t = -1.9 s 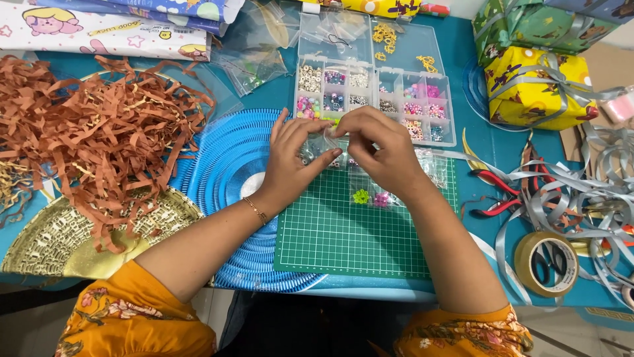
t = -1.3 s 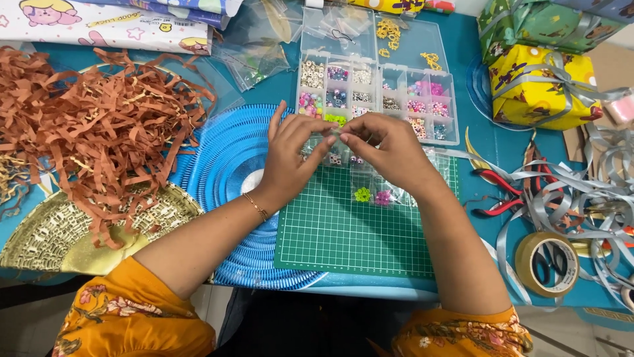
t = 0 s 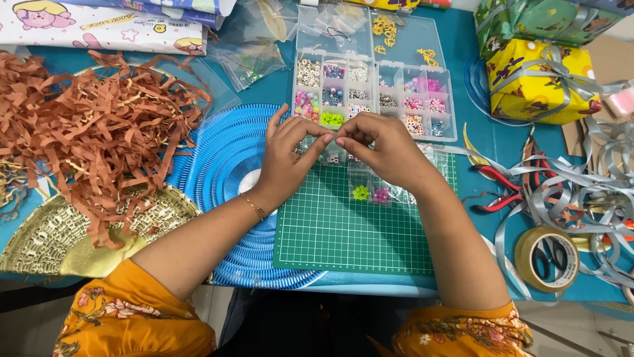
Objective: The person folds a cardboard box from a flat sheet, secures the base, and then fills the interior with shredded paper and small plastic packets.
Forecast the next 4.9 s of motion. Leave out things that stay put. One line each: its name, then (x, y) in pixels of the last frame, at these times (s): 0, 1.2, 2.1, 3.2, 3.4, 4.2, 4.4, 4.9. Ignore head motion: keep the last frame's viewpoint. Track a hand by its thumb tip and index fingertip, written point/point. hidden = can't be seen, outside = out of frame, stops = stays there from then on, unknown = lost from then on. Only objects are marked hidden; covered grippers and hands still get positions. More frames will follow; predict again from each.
small clear packet of beads: (334, 149) (341, 184) stops
left hand: (332, 135)/(331, 136) (351, 180)/(364, 157) (351, 174)/(356, 154) (276, 124)/(275, 93) (255, 105)/(258, 85) (313, 155)/(313, 125) (342, 208)/(346, 182) (333, 174)/(338, 152)
right hand: (341, 141)/(337, 141) (395, 106)/(393, 102) (389, 167)/(407, 170) (442, 218)/(439, 221) (426, 219)/(423, 226) (409, 220)/(422, 251) stops

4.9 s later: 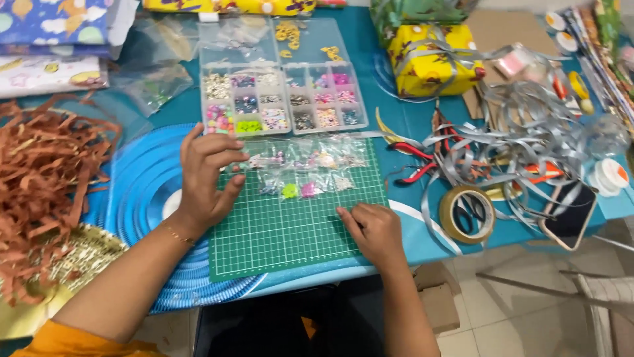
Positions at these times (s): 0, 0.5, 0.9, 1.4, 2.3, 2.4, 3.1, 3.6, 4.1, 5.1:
brown cardboard box sheet: (501, 55) (501, 55) (501, 55) (501, 55) (501, 55) (501, 55) (499, 45) (497, 45) (523, 26) (534, 84)
left hand: (243, 178)/(247, 156) (261, 210)/(252, 193) (362, 312)/(360, 292) (412, 323)/(405, 305) (417, 313)/(418, 310) (416, 315)/(419, 311) (418, 316)/(422, 311) (420, 314)/(416, 312) (419, 315)/(422, 312) (429, 322)/(423, 314)
right hand: (340, 209)/(360, 234) (339, 208)/(358, 233) (467, 166)/(464, 170) (483, 118)/(482, 111) (494, 91)/(505, 101) (500, 87)/(515, 84) (487, 95)/(503, 92) (487, 83)/(491, 86) (570, 48)/(560, 67) (604, 77)/(604, 86)

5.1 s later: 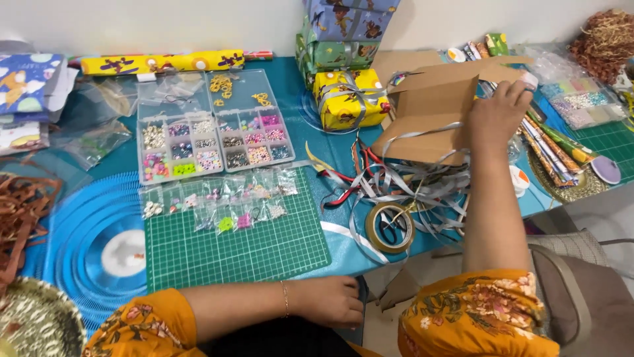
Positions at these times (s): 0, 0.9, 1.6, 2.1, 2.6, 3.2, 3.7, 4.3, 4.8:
brown cardboard box sheet: (441, 107) (442, 126) (217, 199) (220, 207) (261, 221) (263, 214) (79, 217) (171, 254) (160, 252)
tangled silver ribbon: (421, 178) (421, 178) (421, 178) (418, 201) (419, 194) (432, 187) (426, 192) (398, 234) (398, 234)
left hand: (358, 327)/(355, 321) outside/(274, 348) (197, 318)/(199, 295) (235, 287)/(235, 284) (189, 278)/(173, 257) (221, 160)/(217, 159) outside (181, 350)/(165, 345) (241, 347)/(228, 328)
right hand: (481, 100)/(485, 107) (458, 116)/(467, 100) (238, 266)/(243, 240) (326, 302)/(325, 309) (410, 217)/(401, 223) (447, 189)/(437, 195) (414, 157)/(434, 124) (258, 331)/(242, 326) (243, 288)/(238, 279)

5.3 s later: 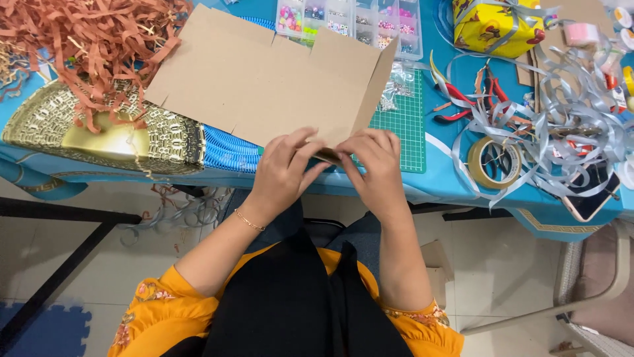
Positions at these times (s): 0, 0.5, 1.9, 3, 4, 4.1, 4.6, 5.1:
brown cardboard box sheet: (277, 84) (281, 95) (276, 98) (273, 108) (272, 102) (271, 101) (297, 102) (308, 103)
left hand: (327, 161)/(322, 142) (346, 162)/(346, 151) (348, 149)/(344, 155) (346, 158)/(346, 158) (255, 157)/(256, 153) (257, 146)/(257, 145) (302, 142)/(302, 144) (322, 144)/(325, 137)
right hand: (341, 152)/(333, 149) (360, 159)/(348, 166) (357, 171)/(353, 169) (363, 159)/(360, 149) (310, 167)/(311, 168) (308, 167)/(309, 167) (319, 158)/(311, 157) (324, 159)/(321, 163)

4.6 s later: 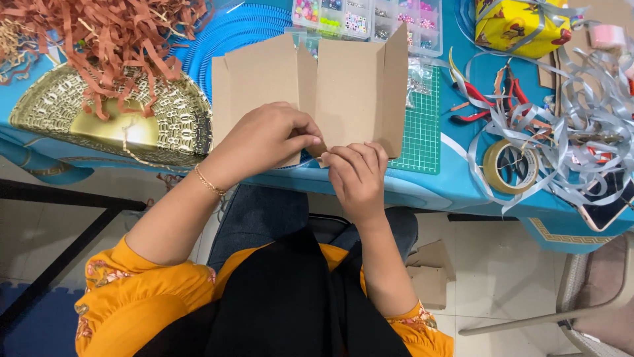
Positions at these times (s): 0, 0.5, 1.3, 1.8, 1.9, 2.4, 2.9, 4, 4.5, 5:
brown cardboard box sheet: (312, 97) (323, 98) (328, 95) (331, 94) (331, 99) (333, 105) (370, 70) (350, 72) (346, 88) (344, 84)
left hand: (315, 139)/(315, 141) (336, 142)/(338, 134) (340, 172)/(338, 141) (323, 157)/(327, 146) (320, 158)/(328, 149) (318, 159)/(329, 149) (296, 72)/(316, 68) (337, 126)/(318, 131) (335, 134)/(327, 132) (329, 147)/(321, 141)
right hand: (331, 156)/(323, 154) (336, 156)/(333, 161) (339, 155)/(342, 153) (340, 160)/(340, 157) (342, 161)/(341, 158) (402, 90)/(419, 70) (374, 183)/(412, 173) (379, 151)/(391, 132) (355, 169)/(351, 169) (346, 165)/(342, 164)

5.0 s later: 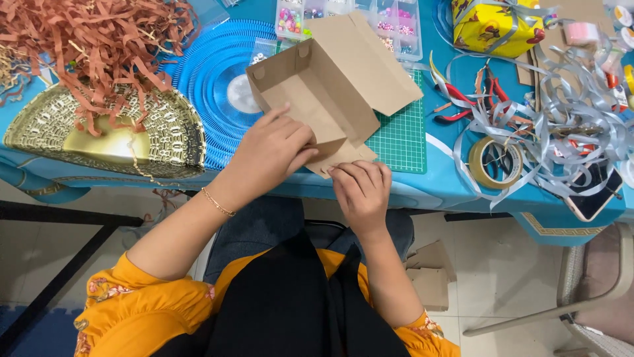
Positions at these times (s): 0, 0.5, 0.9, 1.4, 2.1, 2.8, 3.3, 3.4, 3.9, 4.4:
left hand: (316, 152)/(308, 146) (319, 156)/(316, 158) (320, 153)/(317, 156) (320, 157)/(319, 154) (320, 167)/(317, 158) (345, 147)/(333, 141) (342, 128)/(339, 129) (339, 131)/(336, 132) (340, 137)/(335, 142) (341, 136)/(338, 141)
right hand: (334, 168)/(329, 168) (330, 164)/(324, 166) (330, 160)/(325, 166) (327, 160)/(325, 163) (329, 164)/(334, 160) (391, 142)/(385, 126) (347, 152)/(344, 150) (346, 149)/(343, 151) stops

